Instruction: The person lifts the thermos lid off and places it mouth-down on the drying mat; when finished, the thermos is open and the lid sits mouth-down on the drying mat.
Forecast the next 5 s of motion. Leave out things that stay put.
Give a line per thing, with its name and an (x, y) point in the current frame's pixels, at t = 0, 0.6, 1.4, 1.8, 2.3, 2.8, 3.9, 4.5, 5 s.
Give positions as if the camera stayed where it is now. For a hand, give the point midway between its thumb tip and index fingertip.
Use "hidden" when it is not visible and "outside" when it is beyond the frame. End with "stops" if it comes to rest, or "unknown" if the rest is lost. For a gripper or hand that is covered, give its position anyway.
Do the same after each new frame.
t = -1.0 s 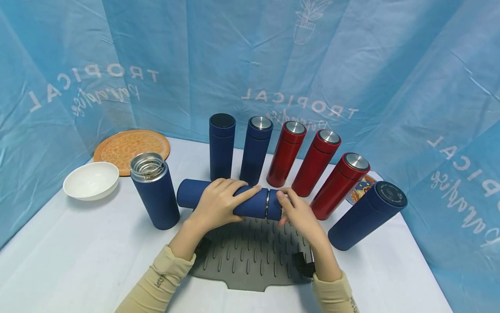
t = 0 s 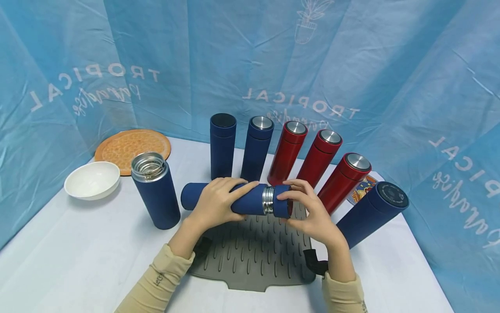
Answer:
navy blue thermos body: (227, 198) (218, 173) (193, 168) (189, 165) (184, 161) stops
navy lid with glossy black top: (282, 201) (289, 198) (284, 199) (282, 199) (280, 201) (273, 198) (238, 199) stops
left hand: (247, 200) (222, 168) (192, 155) (186, 151) (179, 147) stops
right hand: (275, 208) (281, 205) (278, 205) (275, 206) (273, 207) (264, 198) (229, 197) (226, 201) (234, 193)

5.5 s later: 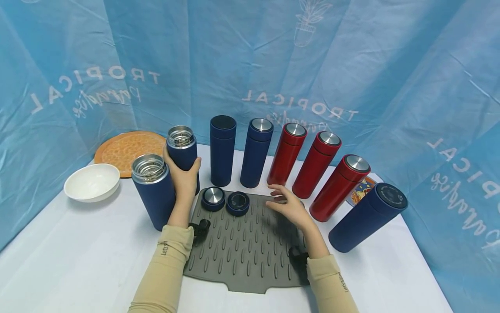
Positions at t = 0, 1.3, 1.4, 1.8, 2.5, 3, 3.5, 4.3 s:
navy lid with matte black top: (223, 126) (223, 126) (223, 126) (223, 126) (223, 126) (223, 126) (222, 128) (213, 140)
left hand: (178, 150) (183, 155) (188, 156) (217, 160) (216, 146) (217, 143) (217, 145) (215, 154)
right hand: (261, 194) (289, 208) (289, 209) (289, 209) (288, 212) stops

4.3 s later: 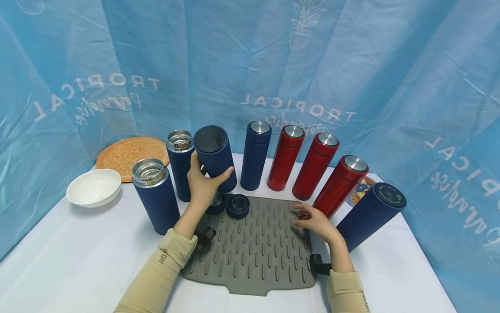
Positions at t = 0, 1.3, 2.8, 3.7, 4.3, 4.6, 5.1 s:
slim navy blue thermos body: (220, 170) (229, 181) (233, 200) (232, 201) stops
navy lid with matte black top: (212, 143) (249, 170) (285, 205) (283, 207) stops
left hand: (214, 157) (231, 177) (253, 201) (252, 204) stops
right hand: (287, 214) (288, 206) (277, 196) (276, 199) (276, 200) (275, 205) (278, 197)

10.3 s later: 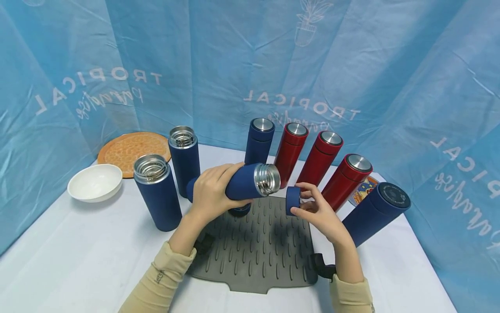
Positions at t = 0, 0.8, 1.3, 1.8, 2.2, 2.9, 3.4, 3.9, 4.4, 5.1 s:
slim navy blue thermos body: (234, 184) (228, 160) (226, 159) (224, 158) (222, 156) hidden hidden hidden hidden (222, 154)
navy lid with matte black top: (293, 201) (289, 202) (287, 203) (285, 205) (285, 204) (276, 200) (263, 204) stops
left hand: (243, 182) (228, 155) (224, 155) (222, 153) (219, 147) unknown
right hand: (288, 197) (285, 199) (284, 199) (282, 200) (282, 200) (267, 196) (253, 200) (254, 203) (265, 195) (286, 203)

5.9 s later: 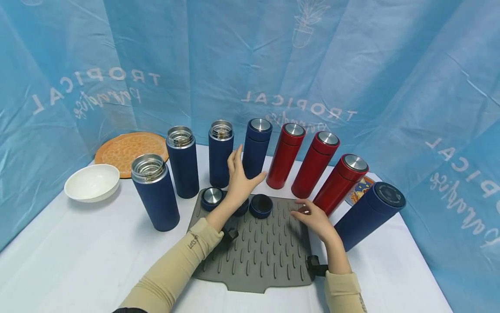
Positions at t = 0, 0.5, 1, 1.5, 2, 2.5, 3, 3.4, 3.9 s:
navy thermos with silver-topped lid: (255, 152) (255, 153) (256, 152) (257, 153) (242, 162) (237, 172) (251, 188) (249, 196) (245, 198)
left hand: (247, 157) (249, 146) (250, 143) (252, 143) (240, 153) (235, 167) (254, 187) (260, 195) (263, 200)
right hand: (287, 207) (285, 209) (283, 212) (283, 212) (283, 211) (284, 209) (288, 196) (289, 191) (280, 195)

